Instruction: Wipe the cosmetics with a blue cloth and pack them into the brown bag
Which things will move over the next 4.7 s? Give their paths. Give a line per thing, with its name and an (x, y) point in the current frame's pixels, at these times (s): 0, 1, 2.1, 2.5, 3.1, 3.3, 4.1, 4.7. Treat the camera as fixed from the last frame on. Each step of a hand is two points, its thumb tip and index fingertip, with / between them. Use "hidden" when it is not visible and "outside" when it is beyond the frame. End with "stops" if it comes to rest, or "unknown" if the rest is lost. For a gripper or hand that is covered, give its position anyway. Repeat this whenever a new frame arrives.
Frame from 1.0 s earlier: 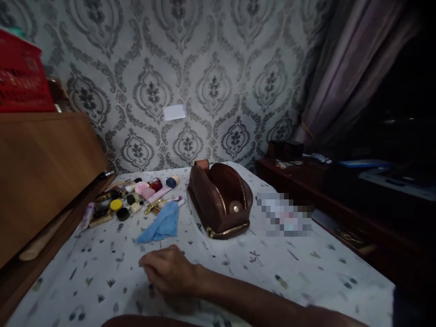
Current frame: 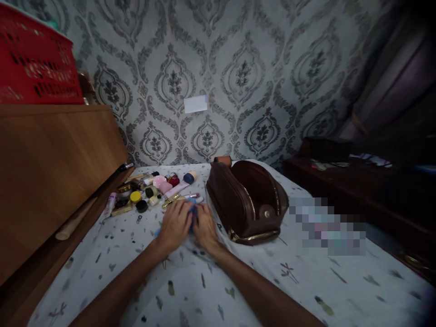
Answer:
blue cloth: (193, 214) (177, 213) (170, 190) (170, 188) (171, 186) (165, 197) (183, 211) (168, 223)
red jar with gold lid: (173, 181) (173, 181) (173, 181) (175, 180) (175, 185) (173, 195) (184, 226) (183, 223)
left hand: (191, 214)/(196, 209) (176, 211)/(174, 215) (176, 189)/(174, 189) (180, 179)/(172, 180) (177, 189)/(174, 181) (174, 200)/(171, 191) (179, 227)/(188, 218) (177, 225)/(171, 218)

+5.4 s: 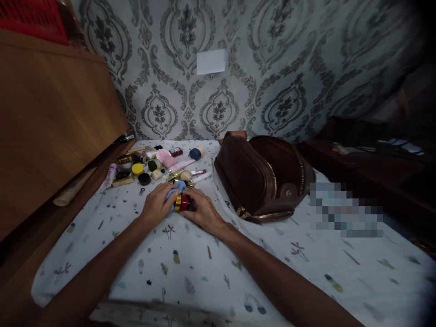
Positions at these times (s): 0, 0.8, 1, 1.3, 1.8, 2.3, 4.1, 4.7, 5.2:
blue cloth: (176, 189) (174, 200) (173, 199) (176, 195) (178, 206) (179, 206) (187, 204) (182, 199) (183, 211)
red jar with gold lid: (183, 203) (189, 197) (187, 197) (186, 197) (191, 202) (193, 200) hidden (195, 198) (199, 193)
left hand: (177, 192)/(179, 192) (176, 189)/(175, 199) (175, 189)/(179, 194) (177, 191)/(184, 187) (178, 196)/(187, 193) (181, 196)/(186, 194) (181, 199)/(187, 203) (182, 196)/(185, 191) (183, 200)/(185, 192)
right hand: (180, 212)/(179, 194) (178, 207)/(186, 184) (182, 202)/(183, 185) (187, 193)/(184, 190) (196, 196)/(190, 195) (197, 201)/(193, 189) unknown

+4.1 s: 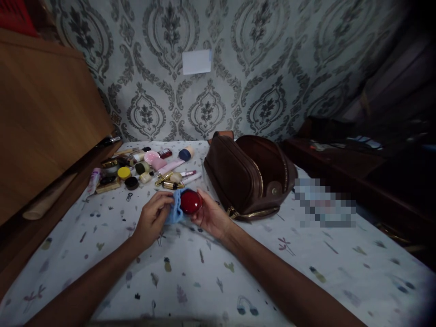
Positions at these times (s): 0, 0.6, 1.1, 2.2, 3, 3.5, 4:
red jar with gold lid: hidden (183, 202) (187, 196) (199, 196) (242, 189) (254, 140) (232, 163)
left hand: (169, 203)/(176, 206) (171, 200)/(174, 194) (171, 203)/(174, 195) (192, 179)/(187, 177) (234, 164)/(237, 156) (232, 168)/(237, 157) (232, 169)/(238, 158)

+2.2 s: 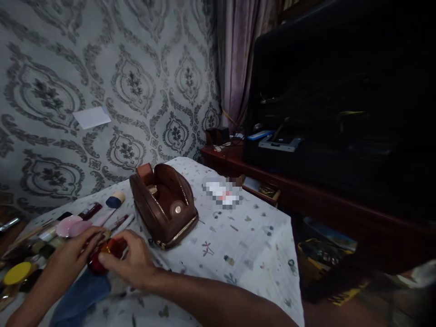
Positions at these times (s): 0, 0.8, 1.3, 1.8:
red jar with gold lid: (106, 255) (109, 242) (147, 176) (155, 193)
left hand: (100, 239)/(103, 235) (139, 203)/(144, 192) (134, 208)/(139, 195) (134, 209)/(139, 196)
right hand: (95, 262)/(108, 248) (109, 239)/(116, 228) (141, 177)/(148, 173) (152, 192)/(156, 187)

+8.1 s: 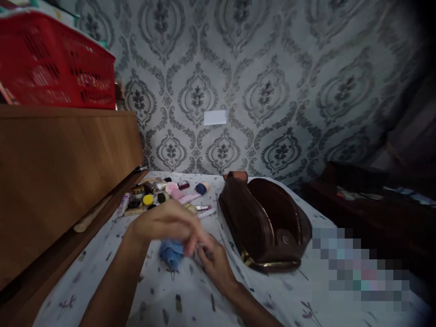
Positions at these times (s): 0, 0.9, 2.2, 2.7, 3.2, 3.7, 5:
blue cloth: (172, 253) (172, 253) (172, 253) (172, 253) (172, 253) (177, 249) (191, 259)
dark red bottle with white cap: (183, 185) (187, 185) (189, 187) (201, 203) (194, 203) (204, 232) (193, 237)
left hand: (196, 214)/(200, 222) (189, 182)/(183, 185) (190, 194)/(186, 187) (202, 213)/(199, 200) (195, 210)/(193, 197) (195, 233)/(198, 213) (196, 259)/(198, 263)
right hand: (197, 244)/(192, 245) (197, 247)/(193, 245) (197, 247)/(193, 247) (197, 245)/(192, 245) (197, 245)/(193, 245) (203, 238)/(204, 223) (202, 234)/(197, 231)

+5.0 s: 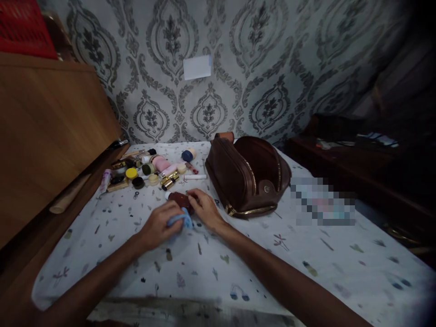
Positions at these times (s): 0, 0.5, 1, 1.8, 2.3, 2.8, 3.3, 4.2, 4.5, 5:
blue cloth: (180, 219) (162, 201) (188, 194) (196, 209) (184, 201) (184, 207) (193, 211) (189, 219) (187, 218) (174, 206)
dark red bottle with white cap: (180, 200) (181, 195) (195, 201) (200, 198) (196, 205) (199, 203) (203, 203) (202, 201) (200, 199) (187, 193)
left hand: (182, 217)/(185, 220) (165, 193)/(166, 192) (187, 192)/(192, 188) (192, 225)/(197, 228) (186, 199)/(189, 194) (189, 205)/(191, 208) (195, 217)/(197, 218) (193, 208)/(191, 210) (192, 200)/(196, 200) (175, 184)/(182, 186)
right hand: (189, 196)/(184, 195) (173, 200)/(176, 190) (196, 183)/(190, 185) (196, 182)/(199, 186) (196, 182)/(193, 183) (197, 182)/(198, 186) (197, 182)/(198, 184) (197, 182)/(197, 181) (204, 177)/(199, 178) (197, 180)/(194, 179)

